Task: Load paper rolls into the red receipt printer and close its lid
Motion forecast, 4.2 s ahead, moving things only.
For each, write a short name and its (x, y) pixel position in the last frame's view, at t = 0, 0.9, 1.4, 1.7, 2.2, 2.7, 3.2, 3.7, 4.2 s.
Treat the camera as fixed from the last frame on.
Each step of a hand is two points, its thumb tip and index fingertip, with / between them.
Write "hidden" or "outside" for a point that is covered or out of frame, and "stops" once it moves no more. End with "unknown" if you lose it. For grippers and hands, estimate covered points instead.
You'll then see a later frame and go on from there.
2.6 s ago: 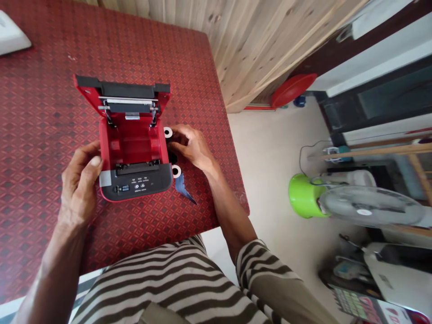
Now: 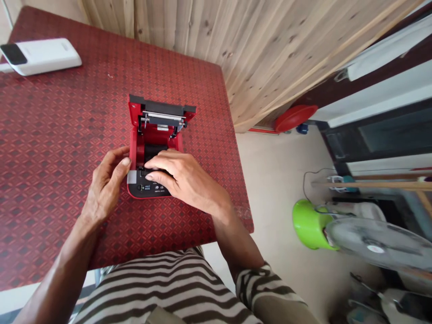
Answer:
black paper roll with white ends: (154, 153) (159, 160) (158, 157) (162, 154) (164, 157) (166, 158) (167, 163) hidden hidden
red and black receipt printer's lid: (162, 113) (162, 113) (162, 113) (162, 113) (162, 113) (163, 111) (161, 131) (160, 141) (160, 141)
left hand: (129, 159)/(133, 150) (159, 157)/(153, 155) (153, 156)/(148, 160) (151, 160)/(148, 157) (110, 113)/(119, 115) (137, 82)/(150, 101) (137, 119)/(144, 110) (146, 158)/(141, 132) (146, 158)/(142, 132)
right hand: (146, 174)/(145, 174) (162, 152)/(156, 156) (164, 159)/(158, 160) (166, 167)/(160, 169) (167, 183)/(161, 183) (170, 184)/(164, 184) (169, 185)/(164, 183) (168, 184)/(162, 177) (168, 184)/(163, 176)

